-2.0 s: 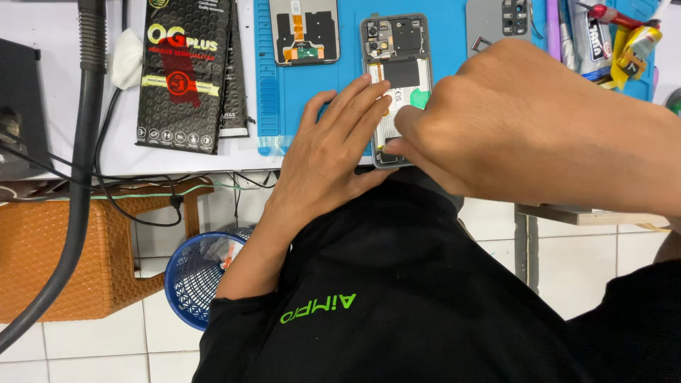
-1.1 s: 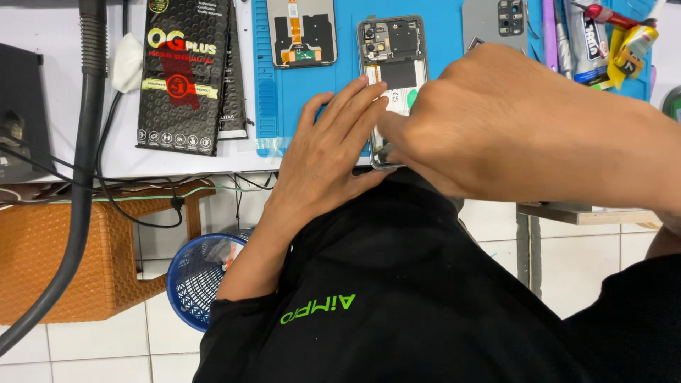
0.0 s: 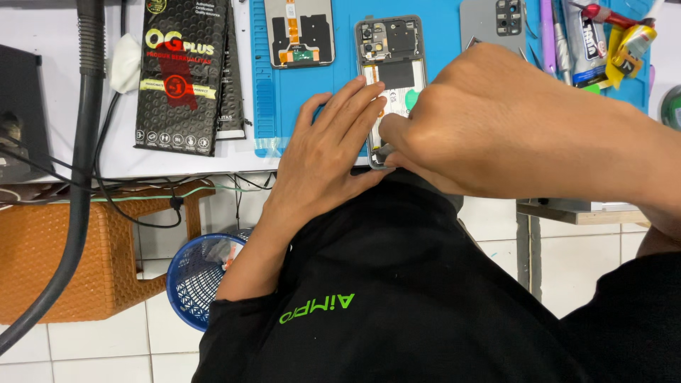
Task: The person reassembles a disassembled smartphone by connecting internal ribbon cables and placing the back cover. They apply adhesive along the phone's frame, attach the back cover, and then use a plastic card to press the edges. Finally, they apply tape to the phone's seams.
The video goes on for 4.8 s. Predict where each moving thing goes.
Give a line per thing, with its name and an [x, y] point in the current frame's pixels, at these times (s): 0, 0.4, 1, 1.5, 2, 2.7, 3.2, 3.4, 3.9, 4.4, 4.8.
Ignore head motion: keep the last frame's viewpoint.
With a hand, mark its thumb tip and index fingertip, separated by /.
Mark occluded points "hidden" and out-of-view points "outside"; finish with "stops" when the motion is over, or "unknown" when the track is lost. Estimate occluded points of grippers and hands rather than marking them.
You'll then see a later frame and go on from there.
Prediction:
silver precision screwdriver: hidden hidden [467, 121] [445, 108] [448, 97] [456, 146] [427, 155] [425, 155] [426, 159] hidden hidden
left hand: [396, 169]/[384, 107] [403, 166]/[386, 107] [398, 154]/[395, 137] [377, 127]/[377, 131] [361, 109]/[363, 117] [358, 124]/[381, 100] [399, 190]/[402, 128] [384, 172]/[399, 128] [388, 172]/[398, 129] stops
right hand: [406, 142]/[453, 143] [400, 153]/[454, 156] [485, 140]/[471, 126] [465, 104]/[453, 119] [452, 104]/[456, 103] [488, 149]/[474, 155] [482, 153]/[445, 157] [482, 151]/[446, 161] [435, 187]/[497, 174] [437, 169]/[449, 145] [424, 171]/[509, 170]

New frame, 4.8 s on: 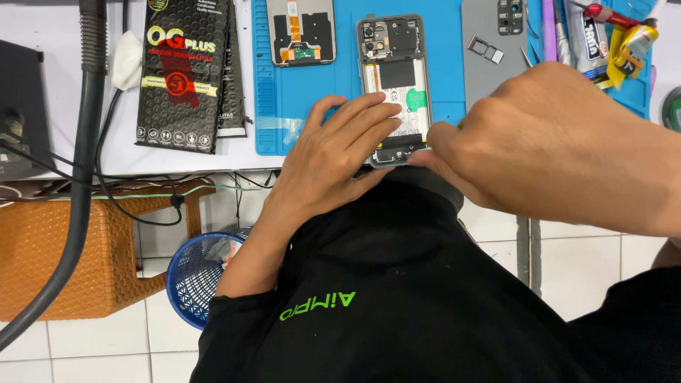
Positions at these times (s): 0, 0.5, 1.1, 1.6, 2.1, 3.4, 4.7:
silver precision screwdriver: hidden hidden [492, 102] [490, 108] [498, 107] [449, 156] [441, 160]
left hand: [389, 167]/[399, 127] [387, 168]/[400, 123] [404, 157]/[398, 135] [389, 146]/[392, 138] [380, 132]/[384, 136] [389, 171]/[397, 123] [392, 168]/[396, 122]
right hand: [424, 169]/[508, 169] [438, 161]/[469, 163] [473, 126]/[475, 114] [467, 133]/[470, 116] [478, 131]/[482, 107] [514, 152]/[469, 159] [464, 174]/[467, 152]

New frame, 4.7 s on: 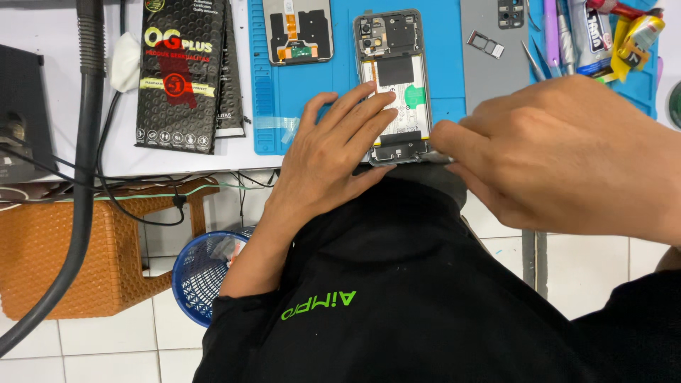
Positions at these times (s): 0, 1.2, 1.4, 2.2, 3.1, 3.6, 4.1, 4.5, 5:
silver precision screwdriver: [438, 157] [440, 156] [435, 158] [453, 146] [467, 125] [479, 129] [413, 153] [390, 156] hidden
left hand: [390, 166]/[393, 119] [393, 167]/[393, 120] [390, 167]/[393, 119] [416, 170]/[423, 150] [379, 131]/[382, 134] [373, 133]/[375, 136] [378, 175]/[386, 117] [379, 167]/[382, 115] [380, 165]/[382, 114]
right hand: [462, 171]/[465, 149] [456, 183]/[448, 141] [448, 174]/[502, 164] [490, 144]/[469, 156] [495, 145]/[478, 128] [477, 161]/[469, 122] [473, 146]/[437, 158] [466, 147]/[416, 164] [418, 161]/[442, 159]

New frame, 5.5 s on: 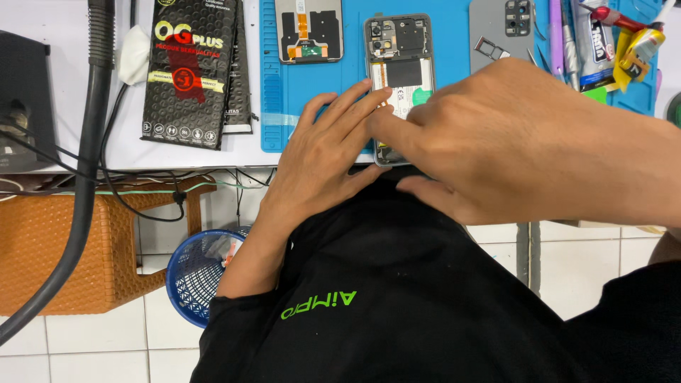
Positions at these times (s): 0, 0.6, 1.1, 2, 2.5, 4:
smartphone with open back: [401, 89] [402, 89] [403, 89] [408, 90] [415, 86] [385, 70]
silver precision screwdriver: hidden hidden [415, 157] [471, 14] [472, 8] [472, 8]
left hand: [387, 168]/[384, 122] [389, 169]/[391, 116] [386, 168]/[392, 117] [395, 170]/[393, 116] [400, 154]/[396, 102] [391, 125]/[371, 106]
right hand: [413, 191]/[412, 139] [426, 158]/[419, 149] [416, 176]/[465, 168] [461, 38]/[469, 18] [468, 68]/[466, 89] [436, 145]/[442, 144]

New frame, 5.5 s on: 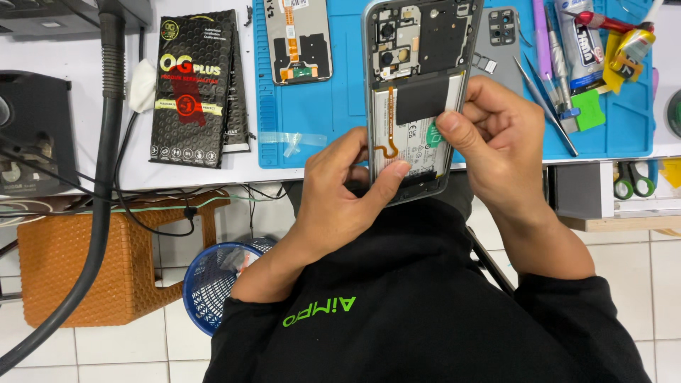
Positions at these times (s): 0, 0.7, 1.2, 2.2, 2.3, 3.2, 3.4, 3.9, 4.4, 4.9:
smartphone with open back: [417, 98] [402, 91] [430, 122] [422, 139] stops
left hand: [406, 170]/[394, 153] [391, 130]/[382, 111] [390, 112]/[336, 43] [405, 125]/[392, 99] stops
right hand: [441, 121]/[437, 112] [421, 136]/[440, 58] [473, 181]/[403, 109] [472, 144]/[391, 146] [475, 145]/[390, 145] [473, 139]/[392, 141] stops

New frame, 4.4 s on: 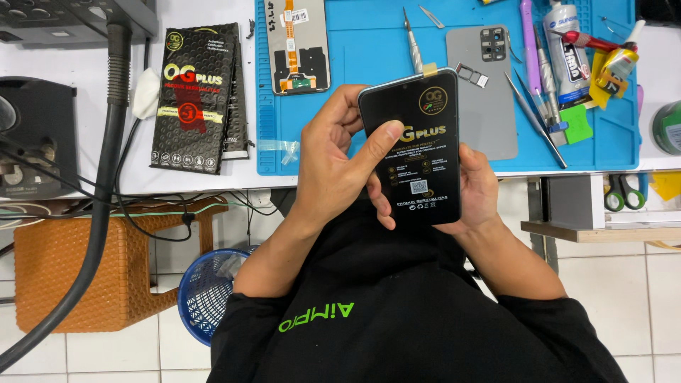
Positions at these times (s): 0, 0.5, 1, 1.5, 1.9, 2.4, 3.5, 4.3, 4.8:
smartphone with open back: [413, 147] [412, 147] [411, 148] [412, 148] [412, 148] [411, 149] [404, 160] [408, 159] [421, 167]
SIM card tray: [471, 76] [471, 76] [471, 76] [471, 76] [471, 76] [471, 76] [471, 76] [471, 76] [499, 48]
left hand: [399, 130]/[387, 116] [397, 130]/[386, 114] [395, 131]/[385, 114] [396, 131]/[386, 114] [395, 131]/[385, 114] [402, 126]/[400, 111] [396, 146]/[389, 136] [401, 146]/[393, 137] [418, 157]/[407, 150]
right hand: [458, 149]/[386, 152] [459, 151]/[385, 150] [457, 151]/[385, 152] [457, 151]/[385, 152] [456, 150]/[386, 151] [443, 171]/[373, 162] [498, 82]/[480, 61] [502, 79]/[469, 62] [486, 74]/[498, 25]

